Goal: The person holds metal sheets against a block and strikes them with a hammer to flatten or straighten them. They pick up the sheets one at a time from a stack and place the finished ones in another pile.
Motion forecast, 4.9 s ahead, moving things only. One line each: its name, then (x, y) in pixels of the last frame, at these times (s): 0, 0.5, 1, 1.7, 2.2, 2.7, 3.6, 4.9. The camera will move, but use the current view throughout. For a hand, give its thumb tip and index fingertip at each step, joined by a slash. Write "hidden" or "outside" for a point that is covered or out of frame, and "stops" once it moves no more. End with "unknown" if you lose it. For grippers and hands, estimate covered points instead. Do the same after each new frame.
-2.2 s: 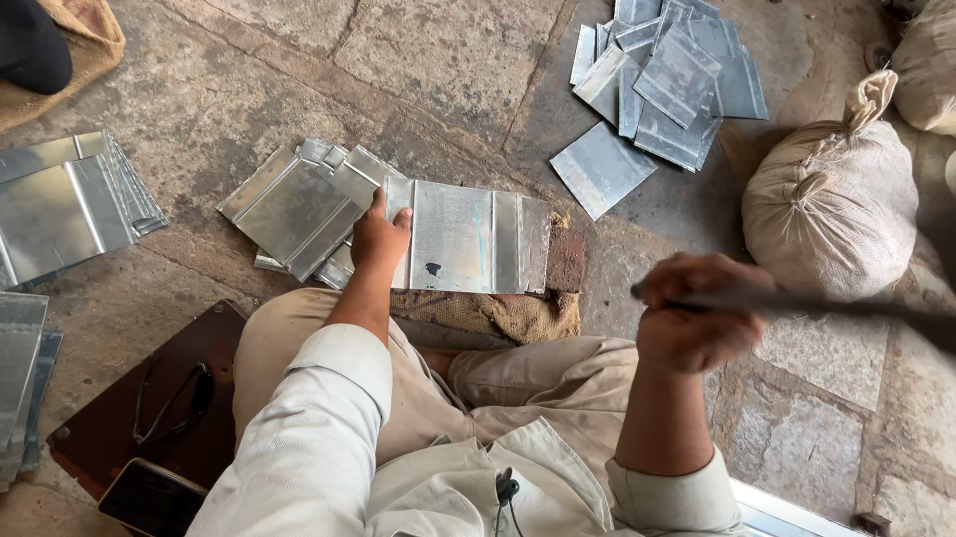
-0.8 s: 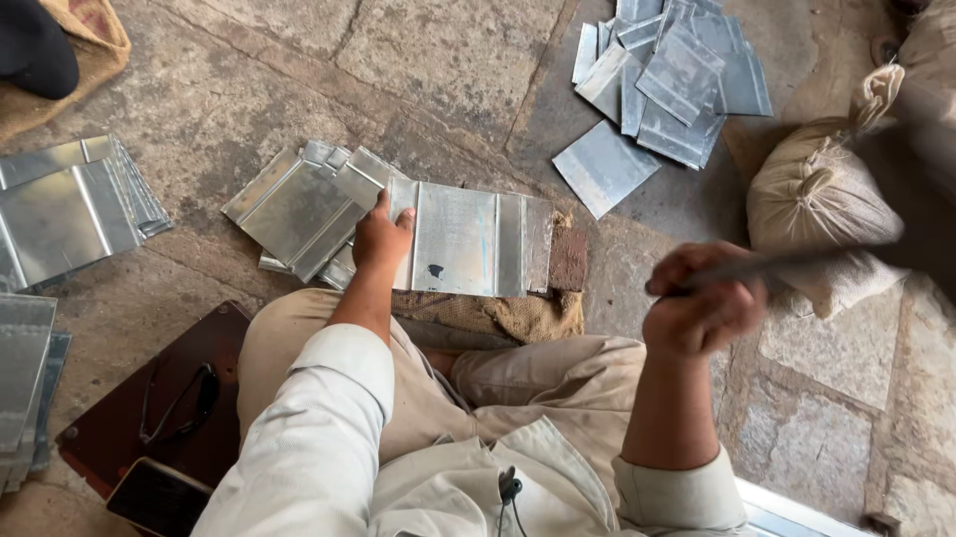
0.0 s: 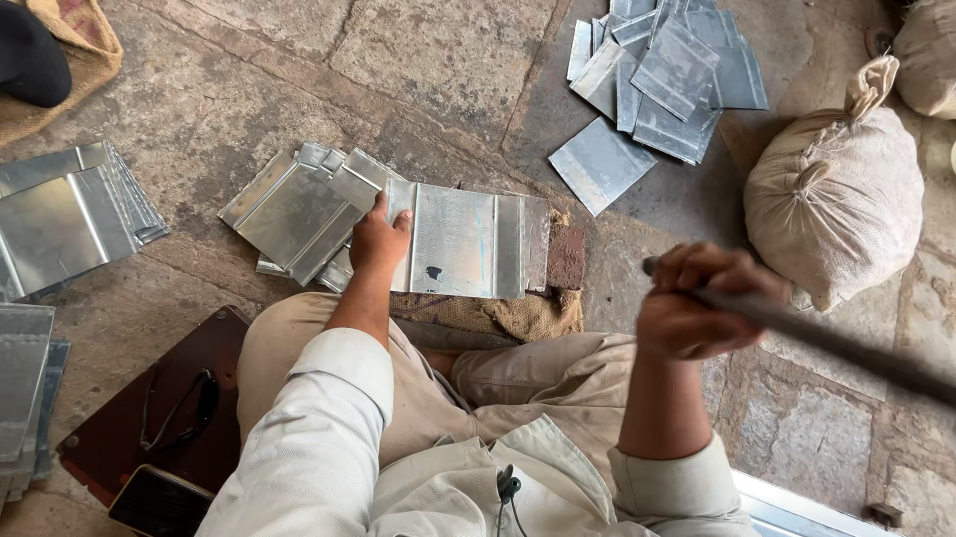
metal hammer: (866, 358) (590, 187) (513, 235) (518, 229) (808, 245) (644, 106) (562, 263) (559, 229)
right hand: (719, 320)/(685, 288) (593, 248)/(583, 263) (540, 271)/(538, 286) (538, 264)/(537, 277) (660, 277)/(638, 267) (625, 224)/(606, 224) (557, 299)/(553, 308) (547, 258)/(547, 249)

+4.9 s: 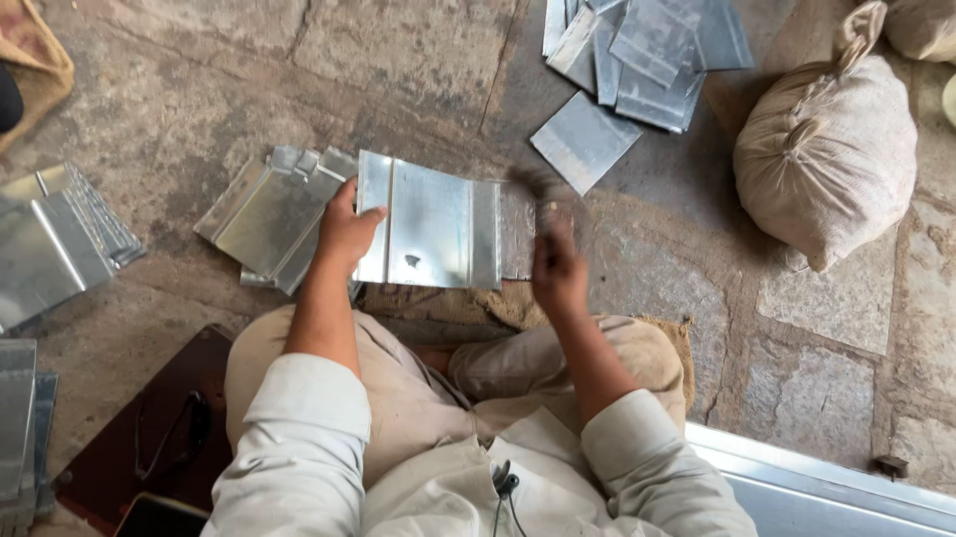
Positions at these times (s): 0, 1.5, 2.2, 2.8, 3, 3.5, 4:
metal hammer: (547, 212) (634, 158) (587, 214) (589, 205) (526, 221) (510, 228) (541, 225)
right hand: (537, 243)/(537, 234) (594, 220)/(601, 199) (563, 248)/(567, 232) (565, 245)/(571, 229) (531, 250)/(536, 239) (528, 244)/(529, 241) (538, 252)/(540, 241)

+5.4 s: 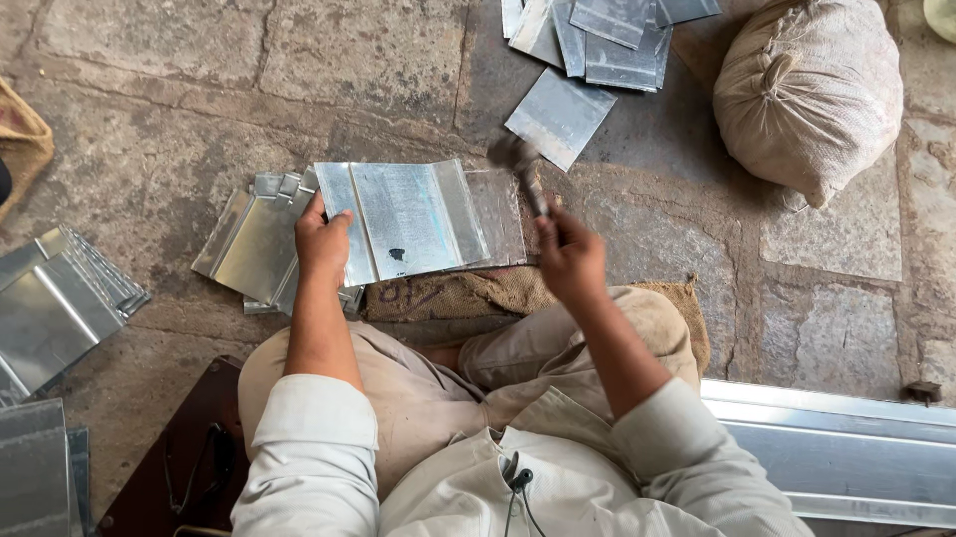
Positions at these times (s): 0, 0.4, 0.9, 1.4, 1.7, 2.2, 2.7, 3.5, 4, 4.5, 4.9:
metal hammer: (529, 179) (499, 237) (511, 229) (546, 213) (523, 200) (516, 235) (508, 262) (510, 218) (507, 219) (511, 227) (507, 234)
right hand: (543, 227)/(543, 218) (515, 254)/(517, 256) (516, 256)/(521, 261) (538, 252)/(532, 250) (538, 246)/(539, 239) (523, 275)/(530, 265) (520, 287)/(524, 282) (516, 247)/(518, 244) (520, 246)/(524, 235) (520, 255)/(524, 255) (516, 268)/(520, 263)

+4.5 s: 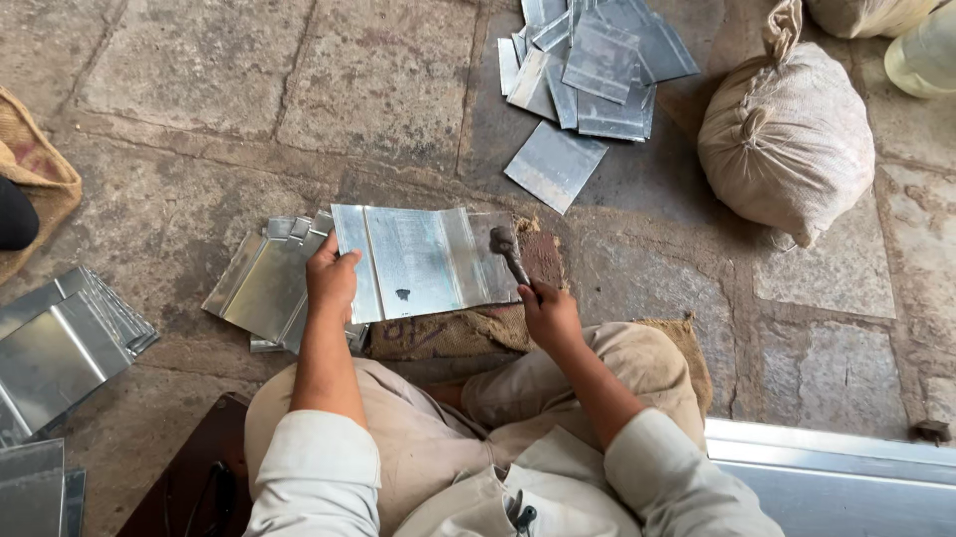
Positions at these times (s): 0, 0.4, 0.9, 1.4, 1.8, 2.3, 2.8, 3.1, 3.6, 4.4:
metal hammer: (512, 260) (509, 266) (565, 310) (562, 297) (562, 295) (565, 299) (572, 295) (572, 251) (505, 277) (565, 235)
ridged metal sheet with a black mark: (409, 260) (405, 251) (406, 253) (440, 243) (458, 256) (455, 256) (421, 246) (423, 238) stops
left hand: (356, 247)/(350, 219) (353, 247)/(348, 222) (360, 245)/(358, 242) (377, 276)/(406, 257) (392, 304)/(435, 281) (420, 287)/(383, 282) (382, 250)/(343, 265) (401, 239)/(350, 258) stops
right hand: (522, 286)/(526, 286) (519, 298)/(522, 294) (563, 303)/(554, 311) (554, 297)/(550, 305) (554, 298)/(549, 305) (557, 298)/(554, 305) (561, 299)/(560, 306) (573, 286)/(578, 284) (531, 306)/(536, 296) (572, 283)/(566, 284)

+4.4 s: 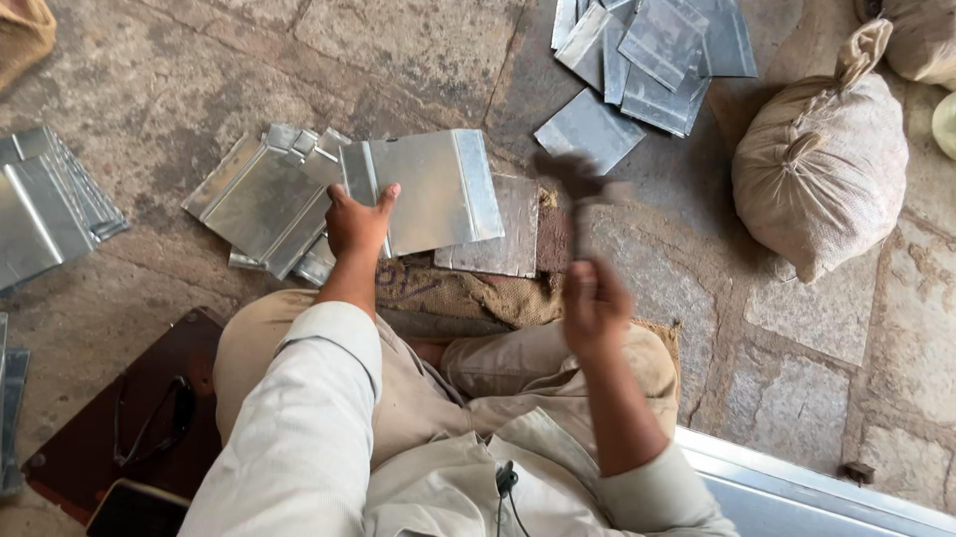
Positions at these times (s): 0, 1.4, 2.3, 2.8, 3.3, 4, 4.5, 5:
metal hammer: (578, 224) (787, 296) (540, 267) (844, 369) (812, 221) (868, 338) (720, 181) (552, 217)
ridged metal sheet with a black mark: (423, 192) (431, 207) (433, 205) (434, 214) (435, 217) stops
right hand: (576, 274)/(567, 274) (685, 330)/(680, 283) (538, 292)/(543, 284) (661, 314)/(658, 282) (709, 295)/(709, 264) (698, 324)/(676, 298) (683, 279)/(676, 248) (559, 268)/(558, 251)

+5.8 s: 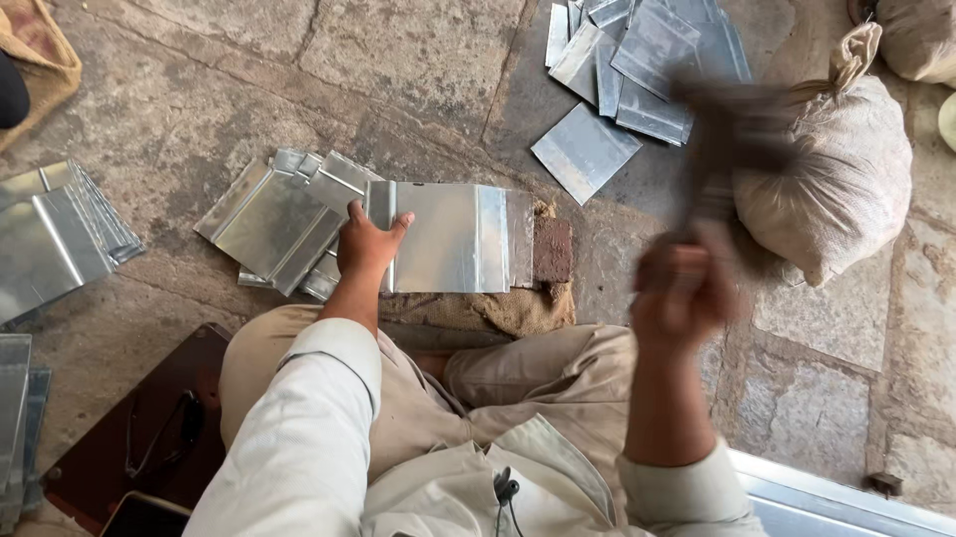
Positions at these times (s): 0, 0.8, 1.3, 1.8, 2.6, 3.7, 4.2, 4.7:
metal hammer: (720, 179) (855, 308) (713, 170) (573, 195) (746, 172) (523, 209) (521, 232) (706, 245)
right hand: (674, 266)/(672, 237) (695, 313)/(692, 272) (656, 260)/(647, 235) (574, 255)/(567, 260) (674, 260)/(675, 225) (535, 252)/(538, 250) (532, 258)/(525, 257) (621, 268)/(617, 240)

